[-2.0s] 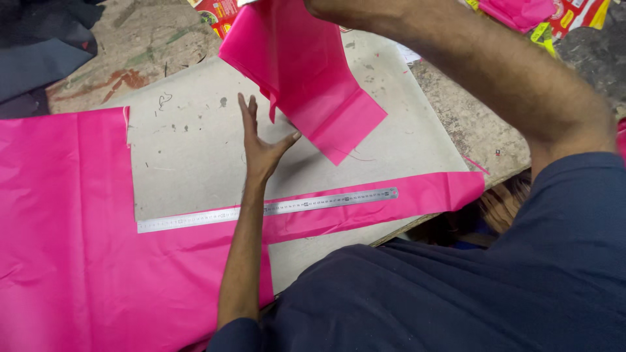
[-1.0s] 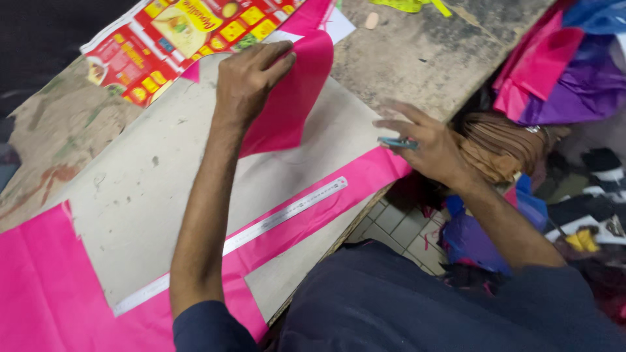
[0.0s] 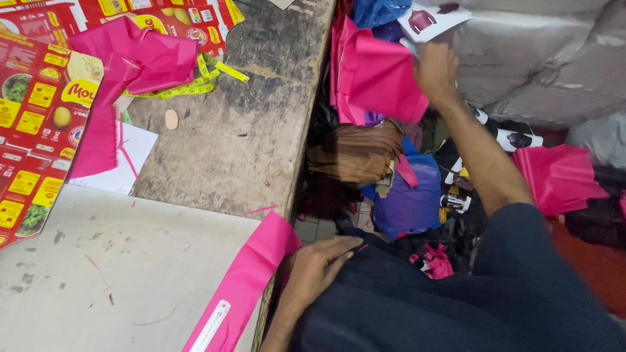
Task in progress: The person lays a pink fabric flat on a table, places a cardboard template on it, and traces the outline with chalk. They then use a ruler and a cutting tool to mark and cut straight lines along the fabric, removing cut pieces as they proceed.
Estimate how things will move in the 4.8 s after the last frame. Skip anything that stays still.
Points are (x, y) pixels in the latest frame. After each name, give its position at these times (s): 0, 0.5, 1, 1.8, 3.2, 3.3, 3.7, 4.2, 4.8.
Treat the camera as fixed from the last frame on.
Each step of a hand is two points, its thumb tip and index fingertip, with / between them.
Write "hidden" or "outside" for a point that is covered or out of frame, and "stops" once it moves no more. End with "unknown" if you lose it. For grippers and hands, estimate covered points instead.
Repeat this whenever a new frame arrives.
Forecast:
folded pink fabric panel: (383, 76) (355, 69) stops
narrow pink fabric strip: hidden hidden hidden hidden hidden hidden (208, 317) (180, 341) outside
steel ruler: (209, 328) (209, 328) (209, 328) (209, 328) (209, 328) (130, 338) outside stops
teal cutting knife: (360, 228) (359, 205) (358, 190) (331, 262) outside outside (79, 347) (99, 327) (99, 327)
left hand: (349, 256)/(356, 243) (357, 226)/(359, 211) (373, 240)/(374, 220) outside outside outside outside outside outside
right hand: (413, 63)/(416, 53) (349, 91)/(346, 88) (363, 196)/(356, 186) (327, 271)/(326, 266) outside outside outside (216, 318)/(158, 313) (272, 334)/(263, 332)

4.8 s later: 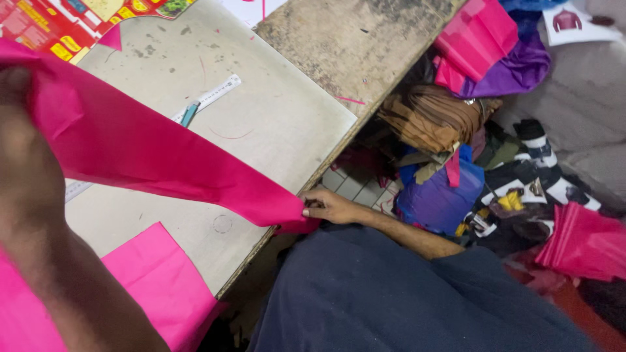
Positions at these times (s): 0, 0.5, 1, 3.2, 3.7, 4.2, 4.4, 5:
narrow pink fabric strip: (156, 156) (335, 199) (367, 78) hidden hidden hidden hidden hidden
red and yellow cardboard template: (68, 22) (68, 22) (68, 22) hidden hidden outside outside outside
left hand: (17, 89)/(37, 69) (335, 183)/(345, 172) (398, 111)/(408, 93) (388, 44)/(384, 27) (400, 91)/(390, 80) (397, 86)/(392, 79) (392, 84)/(387, 77) (284, 152)/(273, 150)
right hand: (303, 213)/(294, 209) (349, 180)/(341, 172) (385, 65)/(371, 48) unknown

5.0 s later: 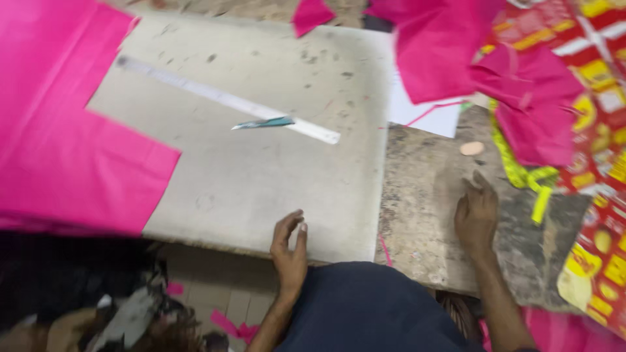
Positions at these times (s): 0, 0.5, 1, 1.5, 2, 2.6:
large pink fabric sheet: (64, 127) (64, 127) (64, 127) (57, 119) (49, 127) (85, 131)
steel ruler: (229, 100) (229, 100) (229, 100) (239, 100) (267, 132) (428, 168)
left hand: (300, 229)/(297, 217) (225, 256)/(217, 252) (112, 240)/(145, 240) (121, 236)/(127, 224) (101, 265)/(109, 262) (95, 246)/(98, 237)
right hand: (466, 198)/(467, 181) (317, 268)/(303, 262) (298, 173)/(291, 148) (322, 147)/(336, 141) (363, 190)/(364, 187) (463, 275)/(466, 272)

